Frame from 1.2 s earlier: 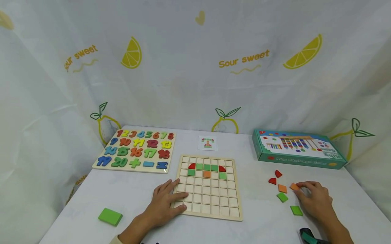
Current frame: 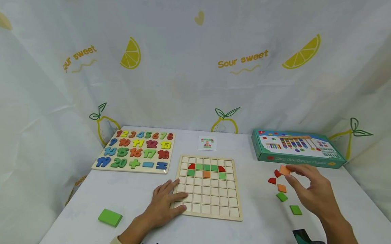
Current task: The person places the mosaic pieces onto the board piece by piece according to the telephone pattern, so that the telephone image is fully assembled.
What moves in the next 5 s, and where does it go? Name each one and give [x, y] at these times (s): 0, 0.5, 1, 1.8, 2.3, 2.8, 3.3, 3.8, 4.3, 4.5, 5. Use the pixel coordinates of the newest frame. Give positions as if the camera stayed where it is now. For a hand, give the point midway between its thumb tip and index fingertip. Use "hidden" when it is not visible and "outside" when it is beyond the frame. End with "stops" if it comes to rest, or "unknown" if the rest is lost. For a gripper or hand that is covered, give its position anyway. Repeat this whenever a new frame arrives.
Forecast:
orange square tile: [285, 170] [264, 166] [235, 166] [209, 175] [206, 181] stops
right hand: [291, 170] [271, 168] [241, 167] [214, 176] [210, 182] [212, 178] [226, 166] [259, 162] [292, 166] [296, 171] [295, 181]

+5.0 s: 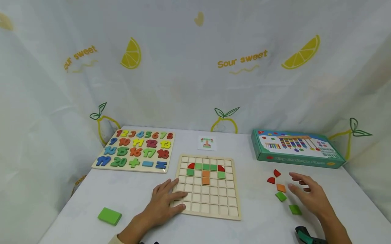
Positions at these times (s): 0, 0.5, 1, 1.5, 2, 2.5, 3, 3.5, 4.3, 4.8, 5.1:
orange square tile: [281, 188] [281, 188] [281, 187] [284, 184] [283, 177] [268, 173] [239, 170] [213, 177] [205, 189] stops
right hand: [294, 180] [290, 188] [288, 190] [291, 187] [290, 178] [275, 176] [246, 173] [218, 179] [210, 190] [212, 187] [220, 179]

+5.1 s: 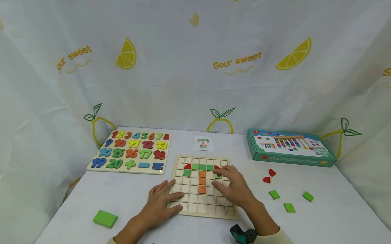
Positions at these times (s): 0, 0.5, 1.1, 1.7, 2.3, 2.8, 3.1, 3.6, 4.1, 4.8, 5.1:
red quarter-circle tile: [272, 173] [272, 173] [272, 173] [272, 173] [271, 173] [272, 173] [274, 174] [280, 168] [271, 167] [238, 177] [223, 179]
right hand: [217, 179] [251, 163] [276, 163] [279, 172] [277, 175] [275, 175] [277, 176] [281, 171] [272, 169] [239, 177] [223, 181]

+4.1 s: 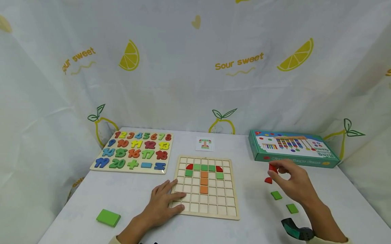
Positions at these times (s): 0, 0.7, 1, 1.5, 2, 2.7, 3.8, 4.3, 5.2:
red quarter-circle tile: [272, 167] [240, 177] [225, 179] [214, 188] [212, 189] stops
right hand: [274, 169] [240, 178] [225, 181] [215, 188] [213, 191] [229, 174] [277, 173] [275, 181] [275, 175]

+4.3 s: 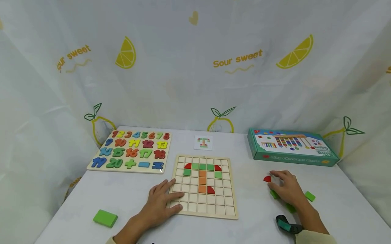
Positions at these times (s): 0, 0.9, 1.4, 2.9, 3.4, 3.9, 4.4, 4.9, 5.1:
red quarter-circle tile: [267, 179] [267, 173] [254, 168] [193, 184] [194, 188] stops
right hand: [274, 180] [274, 174] [261, 169] [199, 185] [198, 188] [203, 180] [229, 172] [269, 171] [282, 174]

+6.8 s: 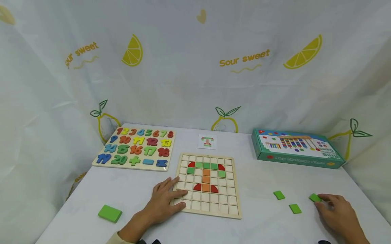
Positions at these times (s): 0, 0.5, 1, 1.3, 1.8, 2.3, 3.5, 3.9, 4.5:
green square tile: [315, 198] [313, 188] [291, 183] [276, 181] [248, 183] [224, 186] [214, 198] stops
right hand: [325, 202] [322, 190] [298, 186] [282, 184] [254, 185] [229, 188] [221, 196] [234, 185] [272, 180]

